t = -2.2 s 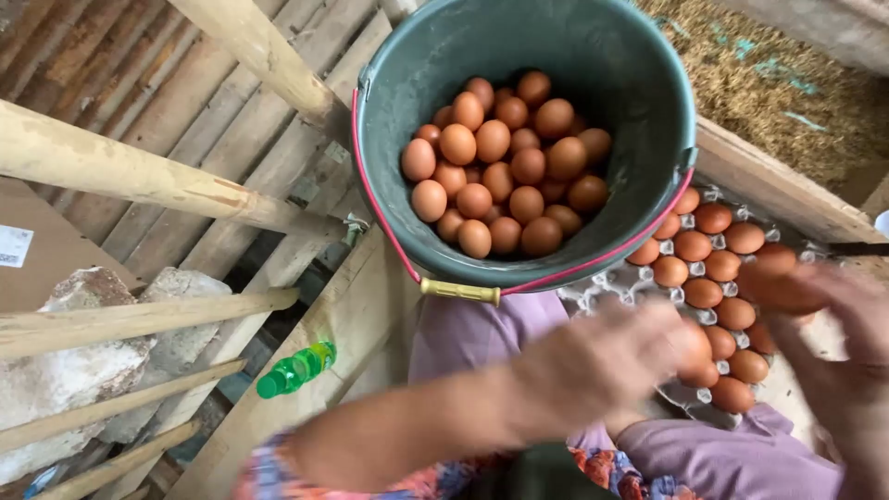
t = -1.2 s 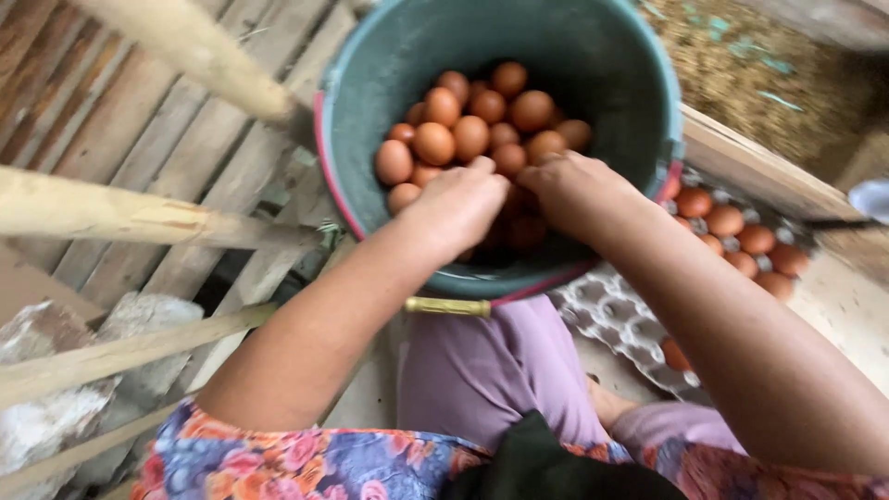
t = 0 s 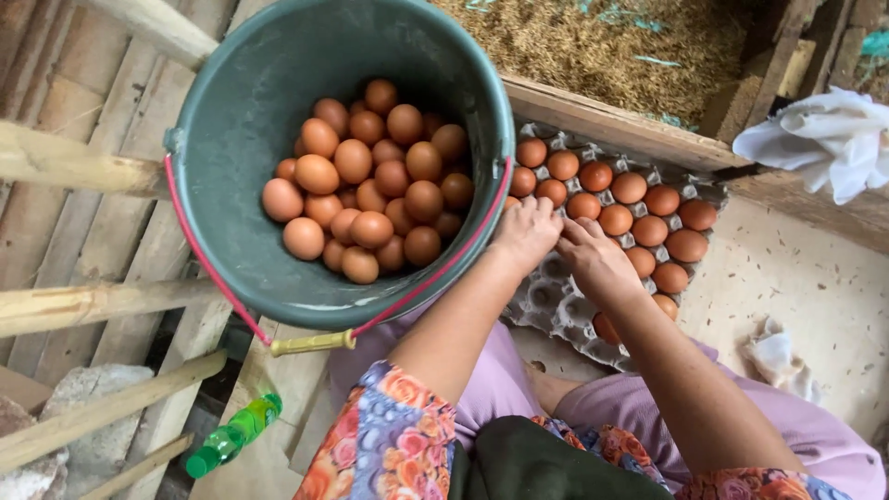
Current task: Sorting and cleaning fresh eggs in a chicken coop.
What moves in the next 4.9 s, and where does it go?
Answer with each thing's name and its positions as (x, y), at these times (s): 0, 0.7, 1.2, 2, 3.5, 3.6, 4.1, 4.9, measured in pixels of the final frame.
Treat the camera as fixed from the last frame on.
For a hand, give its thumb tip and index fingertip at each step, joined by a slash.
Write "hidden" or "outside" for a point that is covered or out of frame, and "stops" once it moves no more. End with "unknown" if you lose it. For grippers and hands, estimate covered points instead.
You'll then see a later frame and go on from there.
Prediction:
brown egg: (511, 206) (427, 199) (353, 102) hidden hidden hidden hidden hidden
brown egg: hidden (552, 143) (359, 137) hidden hidden hidden hidden hidden
brown egg: (521, 181) hidden hidden hidden (481, 324) (399, 287) hidden hidden
brown egg: (551, 192) (551, 192) (551, 192) (551, 192) (585, 165) (559, 129) (300, 119) hidden
left hand: (551, 214)/(552, 217) (449, 219)/(441, 196) (333, 82)/(348, 93) (417, 87)/(433, 51) (505, 326)/(504, 319) (433, 296)/(440, 275) (295, 121)/(293, 121) (267, 96)/(264, 104)
right hand: (580, 243)/(562, 246) (554, 178)/(549, 137) (356, 141)/(357, 140) (491, 117)/(443, 85) (600, 187)/(603, 164) (573, 148)/(566, 121) (321, 142)/(299, 108) (384, 113)/(357, 85)

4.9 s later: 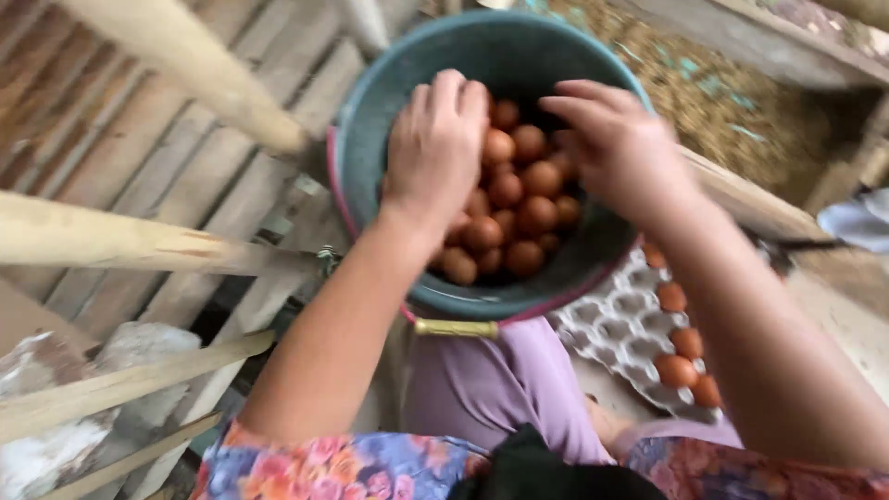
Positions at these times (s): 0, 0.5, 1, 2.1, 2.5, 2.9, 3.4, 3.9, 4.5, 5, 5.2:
brown egg: (679, 268) (679, 268) (659, 267) (559, 147) hidden hidden hidden hidden hidden hidden hidden
brown egg: hidden (643, 208) (643, 208) hidden hidden hidden hidden hidden (655, 238) (432, 106) (438, 98)
brown egg: (668, 226) (668, 226) (668, 226) (668, 226) (668, 226) (668, 226) (662, 227) (652, 232) (763, 202) (453, 186) (444, 187)
left hand: (480, 98)/(472, 104) (638, 257)/(645, 235) (610, 215)/(604, 203) (525, 92)/(524, 94) (542, 92)/(532, 94) (768, 301)/(787, 289) (651, 210)/(632, 203) (625, 218)/(621, 200) (663, 261)/(678, 228) (413, 82)/(424, 94) (417, 76)/(428, 89)
right hand: (566, 139)/(551, 106) (691, 282)/(680, 257) (656, 287)/(650, 260) (565, 166)/(563, 151) (558, 167)/(557, 152) (750, 189)/(749, 167) (659, 249)/(650, 220) (647, 249)/(649, 218) (741, 223)/(781, 188) (463, 206)/(438, 178) (441, 165)/(440, 194)

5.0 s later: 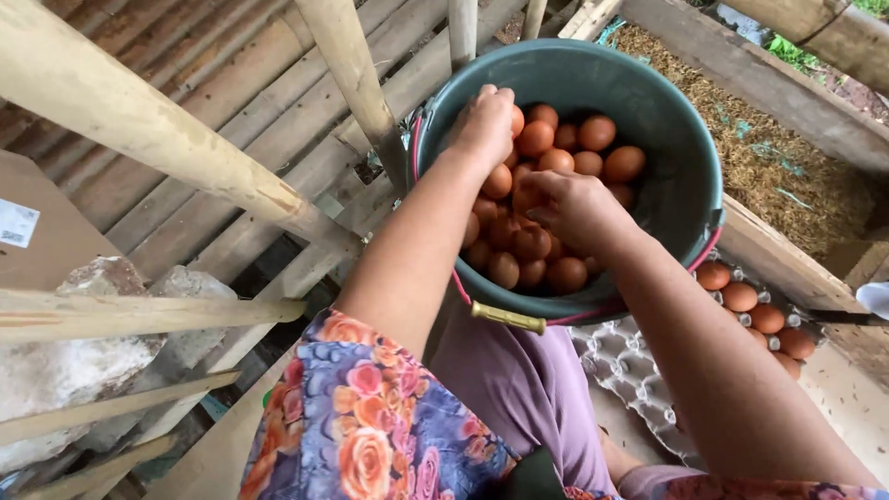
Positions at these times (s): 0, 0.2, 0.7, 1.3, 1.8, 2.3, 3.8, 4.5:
brown egg: (761, 414) (761, 414) (761, 414) (761, 414) (724, 397) hidden (618, 276) hidden
left hand: (502, 96)/(506, 109) (505, 90)/(508, 105) (525, 113)/(522, 111) (790, 397)/(794, 398) (739, 357)/(737, 361) (855, 468)/outside (561, 283)/(574, 283) (750, 457)/(755, 456)
right hand: (536, 218)/(517, 188) (524, 176)/(514, 203) (521, 187)/(514, 204) (779, 426)/(775, 384) (722, 441)/(708, 393) (737, 438)/(719, 402) (628, 299)/(610, 269) (757, 475)/(755, 447)

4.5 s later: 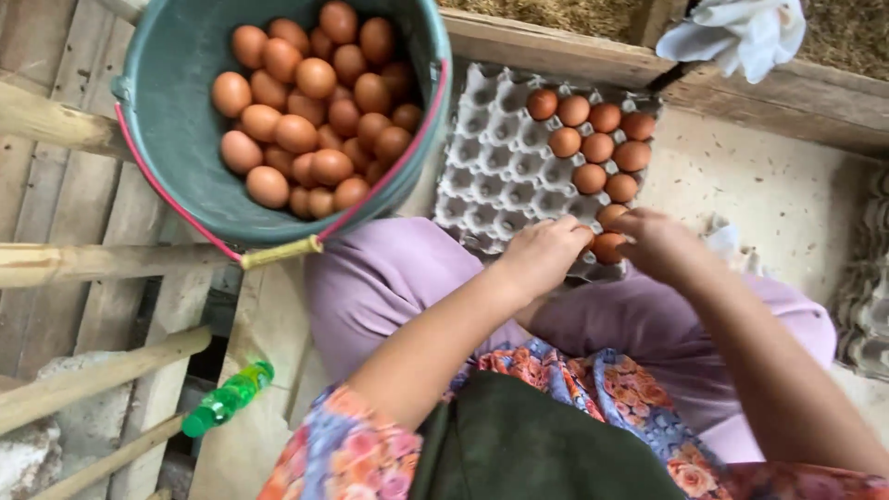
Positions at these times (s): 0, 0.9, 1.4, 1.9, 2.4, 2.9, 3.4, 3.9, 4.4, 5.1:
brown egg: (583, 243) (454, 206) (326, 190) hidden hidden hidden hidden hidden hidden hidden
brown egg: (608, 247) (594, 208) (333, 142) (333, 144) hidden hidden hidden hidden hidden hidden
brown egg: (589, 178) (589, 178) (589, 178) (589, 178) (589, 178) (604, 187) (645, 187) (254, 87) (276, 124) hidden
brown egg: (614, 218) (614, 218) (614, 218) (614, 218) (614, 218) (629, 228) (544, 179) (403, 97) (397, 110) hidden
left hand: (577, 244)/(582, 241) (372, 229)/(396, 214) (287, 200)/(285, 176) (291, 219)/(290, 189) (542, 234)/(547, 226) (615, 190)/(617, 190) (648, 181)/(649, 178) (249, 109)/(242, 71) (282, 148)/(274, 111) (418, 120)/(413, 104)
right hand: (619, 256)/(609, 234) (610, 245)/(605, 184) (345, 163)/(318, 121) (346, 161)/(317, 126) (607, 182)/(599, 160) (648, 242)/(633, 228) (634, 253)/(629, 232) (409, 130)/(382, 77) (398, 120)/(394, 110) (394, 95)/(388, 84)

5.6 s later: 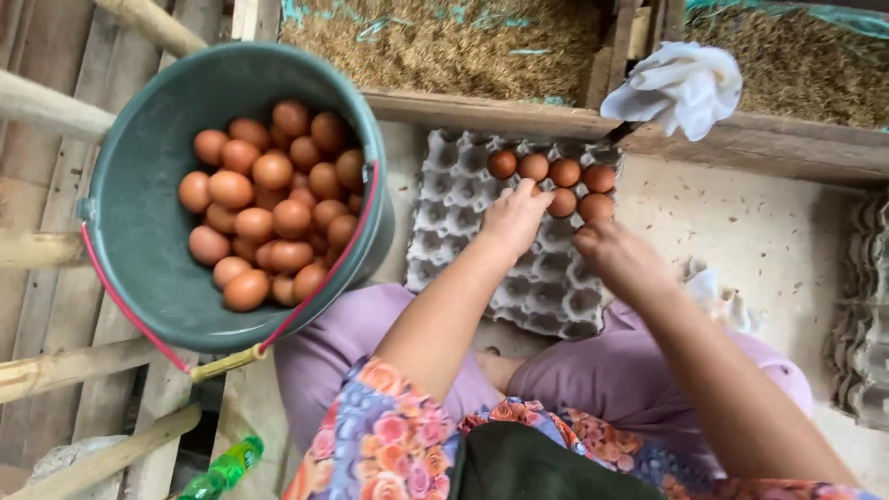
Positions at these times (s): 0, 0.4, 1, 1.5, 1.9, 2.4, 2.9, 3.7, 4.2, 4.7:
brown egg: (529, 197) (528, 197) (247, 115) (265, 114) (268, 110) hidden hidden hidden hidden hidden
brown egg: (589, 239) (556, 218) (481, 170) (315, 170) hidden hidden hidden hidden hidden hidden
brown egg: (533, 167) (533, 167) (533, 167) (533, 167) (533, 167) (533, 167) (515, 158) (239, 220) (229, 220) hidden
brown egg: (596, 207) (596, 207) (596, 207) (596, 207) (596, 207) (587, 202) (578, 198) (467, 185) (334, 221) hidden
left hand: (539, 210)/(550, 203) (537, 188)/(536, 196) (234, 139)/(207, 94) (240, 114)/(246, 102) (246, 119)/(249, 109) (466, 217)/(463, 169) (523, 168)/(527, 161) (247, 242)/(229, 212) (201, 216)/(233, 223) (246, 223)/(237, 195)
right hand: (596, 256)/(579, 248) (588, 258)/(574, 246) (430, 201)/(416, 152) (268, 196)/(253, 179) (272, 192)/(238, 180) (537, 187)/(517, 162) (579, 217)/(560, 194) (437, 224)/(417, 194) (306, 248)/(285, 224) (281, 228)/(275, 210)

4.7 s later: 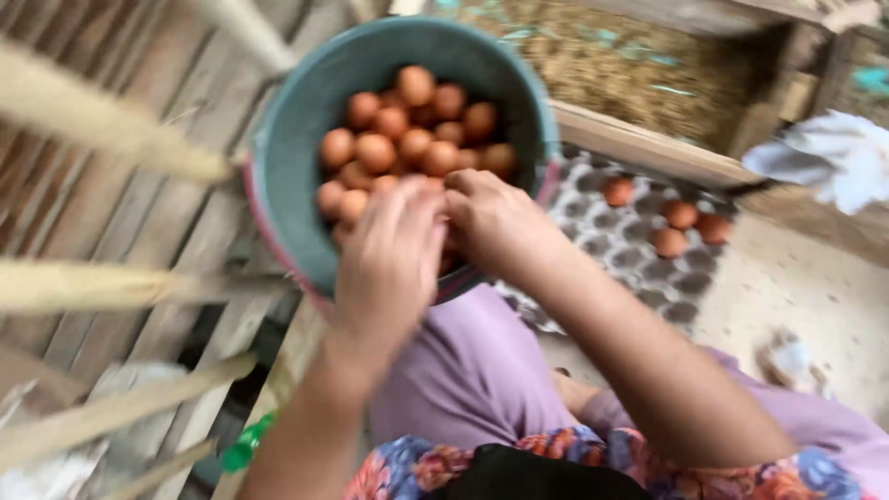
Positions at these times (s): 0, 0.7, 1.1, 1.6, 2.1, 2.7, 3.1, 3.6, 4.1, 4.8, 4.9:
brown egg: (618, 190) (611, 192) (685, 242) (317, 170) (315, 154) hidden hidden hidden hidden hidden hidden
brown egg: (668, 242) (672, 238) (585, 236) (409, 232) (361, 223) hidden hidden hidden hidden hidden hidden
brown egg: (679, 214) (679, 214) (679, 214) (679, 214) (679, 214) (679, 214) (688, 209) (754, 240) (393, 159) (409, 158) hidden
brown egg: (713, 228) (713, 228) (713, 228) (713, 228) (713, 228) (713, 228) (723, 225) (648, 210) (537, 189) (470, 165) hidden
left hand: (440, 223)/(446, 195) (627, 193)/(627, 192) (669, 256)/(696, 240) (309, 175)/(316, 154) (317, 171)/(322, 165) (593, 316)/(607, 291) (702, 232)/(716, 214) (766, 246)/(768, 249) (390, 183)/(384, 138) (405, 169)/(420, 141) (421, 174)/(429, 145)
right hand: (443, 229)/(442, 210) (669, 255)/(662, 233) (693, 238)/(691, 231) (398, 260)/(381, 243) (370, 240)/(346, 228) (593, 233)/(577, 221) (721, 259)/(743, 217) (742, 259)/(744, 249) (533, 219)/(522, 175) (472, 186)/(467, 178) (505, 197)/(496, 172)

